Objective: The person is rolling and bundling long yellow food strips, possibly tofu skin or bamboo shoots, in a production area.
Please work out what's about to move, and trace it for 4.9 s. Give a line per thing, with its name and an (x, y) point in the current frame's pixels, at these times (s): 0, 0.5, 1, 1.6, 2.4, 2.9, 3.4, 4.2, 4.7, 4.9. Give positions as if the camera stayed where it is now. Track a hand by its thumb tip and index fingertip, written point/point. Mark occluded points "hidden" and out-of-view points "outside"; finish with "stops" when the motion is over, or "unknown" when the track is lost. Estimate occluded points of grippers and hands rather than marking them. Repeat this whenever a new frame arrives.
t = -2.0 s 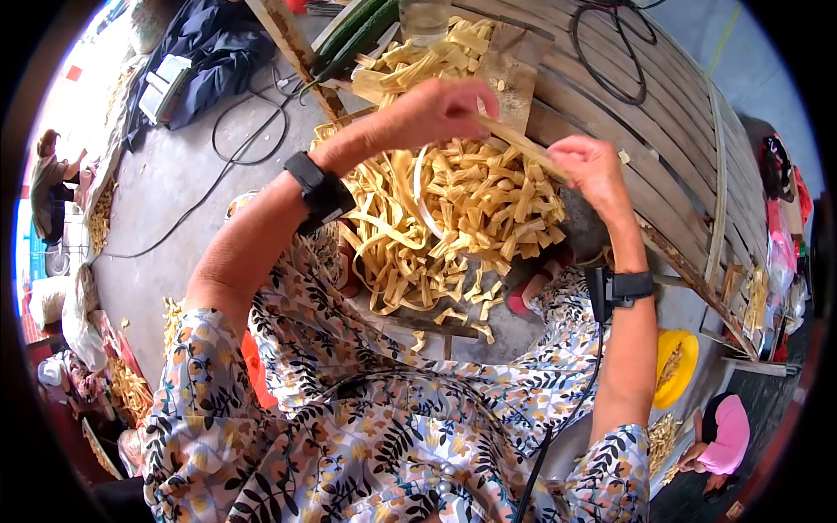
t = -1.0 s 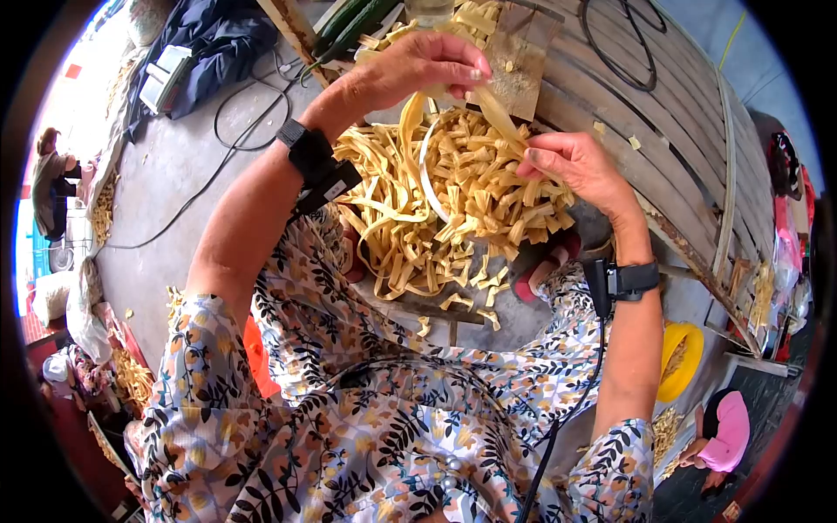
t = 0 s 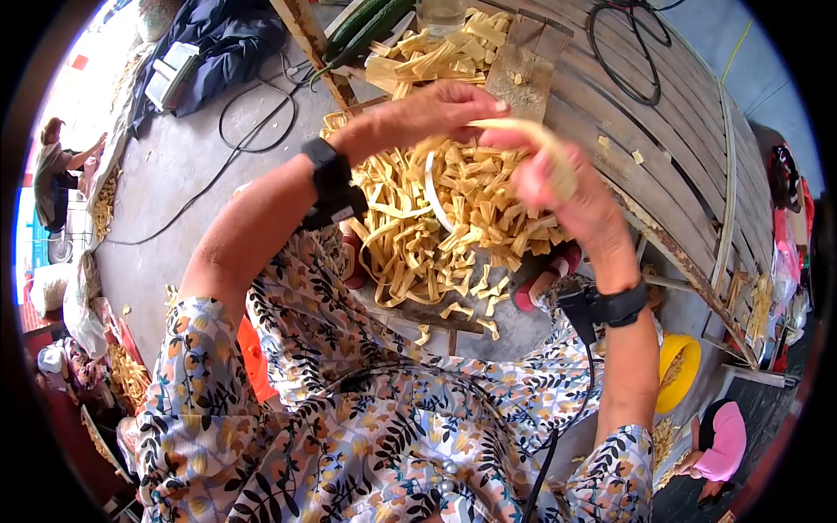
long yellow tofu skin strip: (526, 129) (546, 129) (530, 123) (533, 128) (531, 47) (518, 56) (550, 127) (524, 140) (529, 127) (521, 128)
left hand: (498, 115)/(501, 134) (538, 118)/(540, 132) (536, 129)/(511, 135) (514, 126)/(508, 154) (508, 36)/(502, 48) (496, 47)/(490, 56) (533, 143)/(536, 129) (521, 146)/(534, 173) (523, 106)/(514, 121) (527, 135)/(511, 120)
right hand: (526, 166)/(497, 152) (542, 127)/(553, 104) (537, 140)/(537, 129) (582, 118)/(574, 110) (566, 52)/(564, 57) (551, 71)/(551, 78) (552, 112)/(548, 117) (511, 153)/(507, 122) (519, 132)/(520, 126) (512, 140)/(513, 131)

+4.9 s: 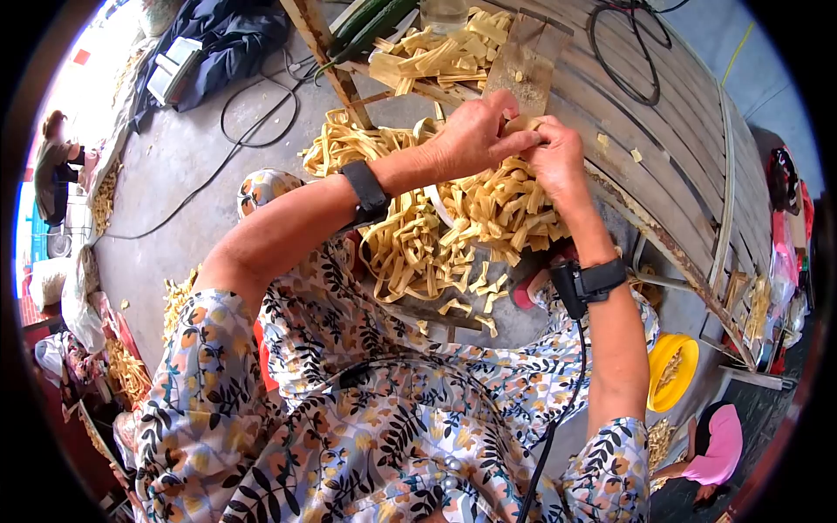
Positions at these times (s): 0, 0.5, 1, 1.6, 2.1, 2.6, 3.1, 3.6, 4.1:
long yellow tofu skin strip: (521, 126) (548, 115) (542, 125) (532, 124) (534, 83) (533, 42) (525, 87) (518, 150) (515, 139)
left hand: (527, 132)/(511, 118) (531, 119)/(540, 135) (524, 135)/(515, 147) (515, 129)/(506, 141) (502, 85)/(499, 96) (508, 37)/(505, 43) (509, 87)/(509, 92) (492, 131)/(494, 134) (518, 139)/(531, 167)
right hand: (511, 137)/(513, 128) (589, 100)/(584, 99) (582, 105)/(578, 107) (541, 125)/(537, 115) (570, 86)/(567, 85) (565, 50)/(564, 54) (559, 102)/(562, 101) (535, 153)/(530, 157) (509, 137)/(504, 130)

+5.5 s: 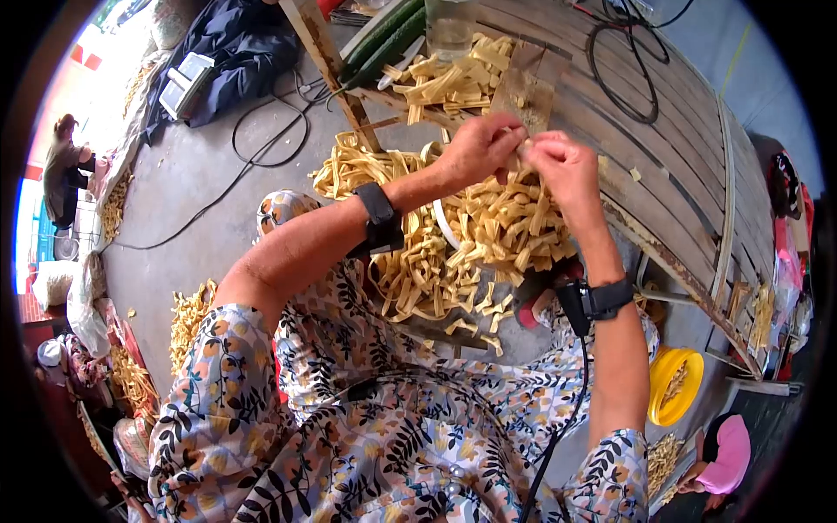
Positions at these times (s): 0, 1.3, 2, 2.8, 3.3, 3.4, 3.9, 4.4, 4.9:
long yellow tofu skin strip: (523, 146) (533, 143) (531, 73) (518, 74) (508, 61) (508, 68) (503, 75) (497, 78) (503, 89)
small yellow tofu skin knot: hidden hidden hidden (563, 83) (548, 90) (548, 98) (544, 98) (544, 106) (543, 118)
left hand: (522, 138)/(524, 139) (515, 147)/(508, 164) (504, 68)/(501, 70) (500, 65)/(497, 68) (522, 92)/(522, 92) (520, 99)/(521, 97) (520, 102)/(521, 101) (516, 103)/(519, 105) (516, 114)/(520, 115)
right hand: (528, 152)/(530, 151) (556, 136)/(552, 136) (570, 81)/(564, 88) (561, 84)/(556, 91) (553, 95)/(546, 99) (559, 103)/(556, 99) (554, 108)/(549, 103) (545, 113)/(540, 104) (537, 120)/(532, 116)

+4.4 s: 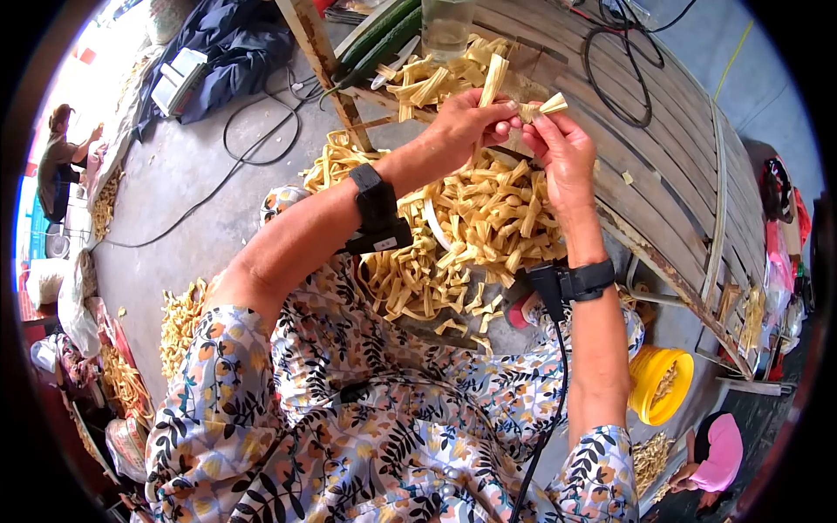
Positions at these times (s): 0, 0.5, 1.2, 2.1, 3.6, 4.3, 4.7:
long yellow tofu skin strip: (493, 81) (498, 92) (437, 59) (373, 44) (434, 88) (532, 170) (498, 172)
clear jar with black lid: (446, 26) (446, 26) (446, 26) outside outside stops
small yellow tofu skin knot: (539, 110) (537, 121) (536, 174) hidden hidden hidden hidden
left hand: (511, 106)/(514, 108) (510, 117)/(514, 118) (449, 83)/(455, 90) (392, 51)/(403, 58) (448, 101)/(447, 112) (518, 173)/(520, 163) (490, 134)/(488, 135)
right hand: (540, 117)/(535, 108) (532, 124)/(527, 119) (541, 178)/(542, 169) (426, 16)/outside (436, 64)/(441, 69) (541, 156)/(531, 168) (508, 197)/(493, 190)

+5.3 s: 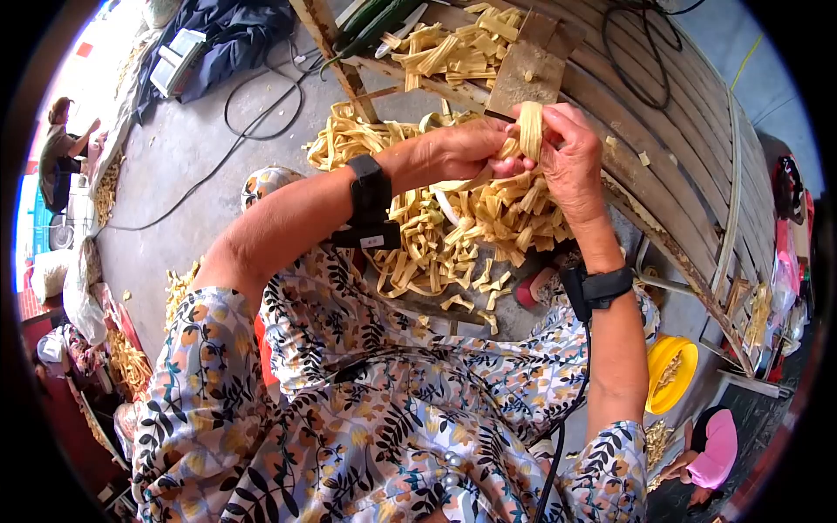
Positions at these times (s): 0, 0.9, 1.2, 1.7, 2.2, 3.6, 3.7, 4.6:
long yellow tofu skin strip: (528, 131) (553, 115) (537, 117) (529, 125) (532, 104) (543, 42) (543, 43) (551, 99)
left hand: (529, 134)/(540, 143) (534, 104)/(536, 127) (522, 118)/(525, 140) (509, 122)/(511, 144) (511, 104)/(506, 124) (512, 35)/(510, 41) (512, 34)/(510, 40) (544, 133)/(548, 127)
right hand: (527, 132)/(534, 112) (585, 104)/(584, 107) (565, 108)/(558, 109) (550, 117)/(544, 124) (569, 91)/(557, 100) (596, 58)/(585, 62) (596, 58)/(586, 62) (553, 100)/(545, 105)

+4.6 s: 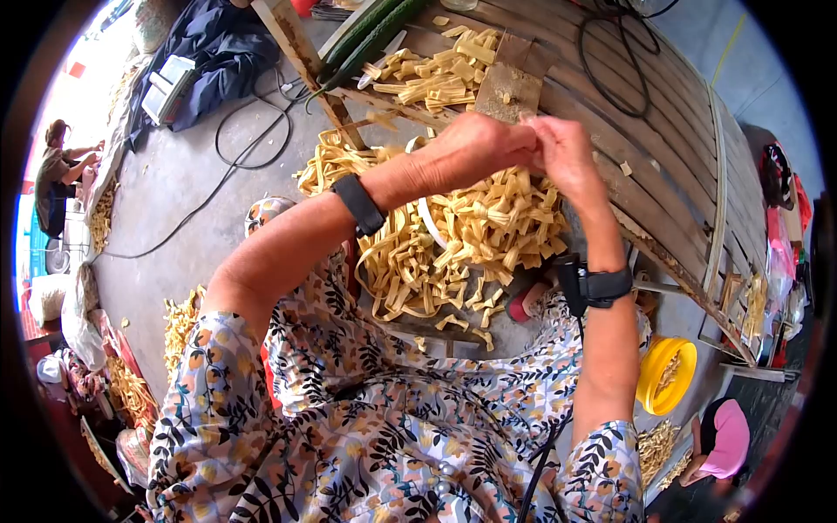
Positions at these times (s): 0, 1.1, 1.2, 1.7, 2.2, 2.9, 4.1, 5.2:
long yellow tofu skin strip: (527, 122) (493, 183) (494, 200) (517, 163) (519, 144) (530, 148) (518, 67) (483, 235)
left hand: (521, 156)/(525, 150) (485, 154)/(485, 161) (487, 151)/(484, 161) (511, 161)/(526, 178) (523, 156)/(502, 160) (511, 148)/(512, 171) (498, 65)/(496, 70) (528, 184)/(528, 174)
right hand: (529, 122)/(522, 128) (505, 199)/(501, 205) (490, 218)/(474, 220) (509, 163)/(509, 142) (515, 154)/(518, 150) (527, 147)/(519, 140) (546, 73)/(542, 77) (532, 155)/(526, 161)

